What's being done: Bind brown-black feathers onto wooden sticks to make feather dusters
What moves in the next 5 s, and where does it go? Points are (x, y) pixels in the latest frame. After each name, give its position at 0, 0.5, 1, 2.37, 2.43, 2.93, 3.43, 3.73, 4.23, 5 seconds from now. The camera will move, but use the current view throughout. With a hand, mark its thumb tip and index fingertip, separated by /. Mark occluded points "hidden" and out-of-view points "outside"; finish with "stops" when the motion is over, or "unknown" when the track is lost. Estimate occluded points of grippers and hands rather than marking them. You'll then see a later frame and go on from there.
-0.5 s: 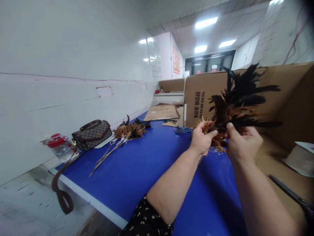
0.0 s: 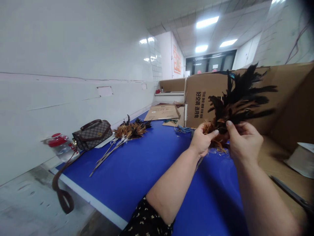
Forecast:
brown-black feather duster: (227, 117) (209, 113) (218, 111) (228, 107) (230, 107) (233, 110) (231, 108) (229, 108) (225, 108) (229, 108)
left hand: (223, 130)/(213, 125) (206, 117)/(209, 121) (212, 120)/(214, 121) (218, 124)/(216, 121) (218, 124)/(216, 123) (221, 127)/(216, 127) (220, 120)/(215, 130) (217, 119)/(214, 125) (219, 121)/(218, 123) (221, 123)/(220, 125)
right hand: (225, 121)/(231, 127) (228, 120)/(228, 119) (217, 122)/(223, 117) (222, 120)/(227, 121) (225, 119)/(230, 120) (227, 120)/(228, 120) (226, 120)/(227, 124) (229, 120)/(230, 119) (220, 121)/(225, 121) (223, 120)/(227, 120)

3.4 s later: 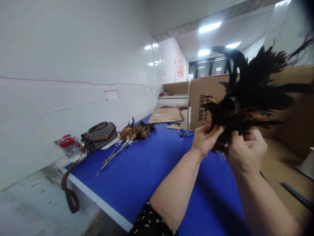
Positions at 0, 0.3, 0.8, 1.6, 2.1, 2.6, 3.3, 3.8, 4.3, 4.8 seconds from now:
brown-black feather duster: (236, 111) (235, 112) (230, 111) (234, 112) (236, 112) (231, 113) (222, 112) (236, 111) (193, 99) (210, 94)
left hand: (225, 124)/(220, 133) (222, 123)/(219, 128) (225, 124)/(224, 126) (227, 127)/(225, 129) (227, 128)/(225, 130) (222, 125)/(221, 128) (224, 123)/(225, 124) (228, 124)/(227, 131) (207, 116)/(203, 115) (211, 119)/(194, 105)
right hand: (232, 124)/(232, 128) (234, 123)/(235, 123) (225, 124)/(231, 124) (229, 124)/(232, 123) (228, 124)/(229, 122) unknown

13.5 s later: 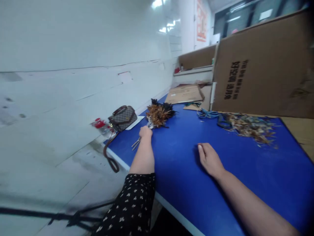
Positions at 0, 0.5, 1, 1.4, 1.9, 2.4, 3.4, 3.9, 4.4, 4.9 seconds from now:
brown-black feather duster: (157, 116) (156, 116) (150, 116) stops
bunch of brown-black feather dusters: (160, 113) (160, 114) (154, 114) stops
left hand: (152, 127)/(146, 126) (149, 127)/(149, 125) (144, 126)/(140, 126) (150, 123)/(141, 121) (202, 138)/(201, 135) (198, 140)/(197, 141) (168, 173)/(170, 168) stops
right hand: (198, 145)/(195, 146) (196, 147)/(195, 146) (196, 148)/(195, 146) (196, 149)/(194, 147) (194, 153)/(191, 152) (192, 156)/(192, 156) (186, 157)/(188, 152) (193, 151)/(191, 150) (201, 152)/(200, 152) (243, 235)/(239, 214)

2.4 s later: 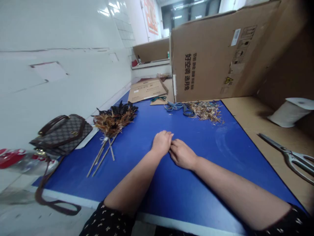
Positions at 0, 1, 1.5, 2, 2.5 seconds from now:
left hand: (172, 135)/(171, 135) (149, 182)/(150, 175) (152, 179)/(149, 173) stops
right hand: (170, 152)/(169, 152) (164, 155)/(165, 149) (169, 146)/(167, 146) (177, 145)/(176, 145) (223, 205)/(216, 189)

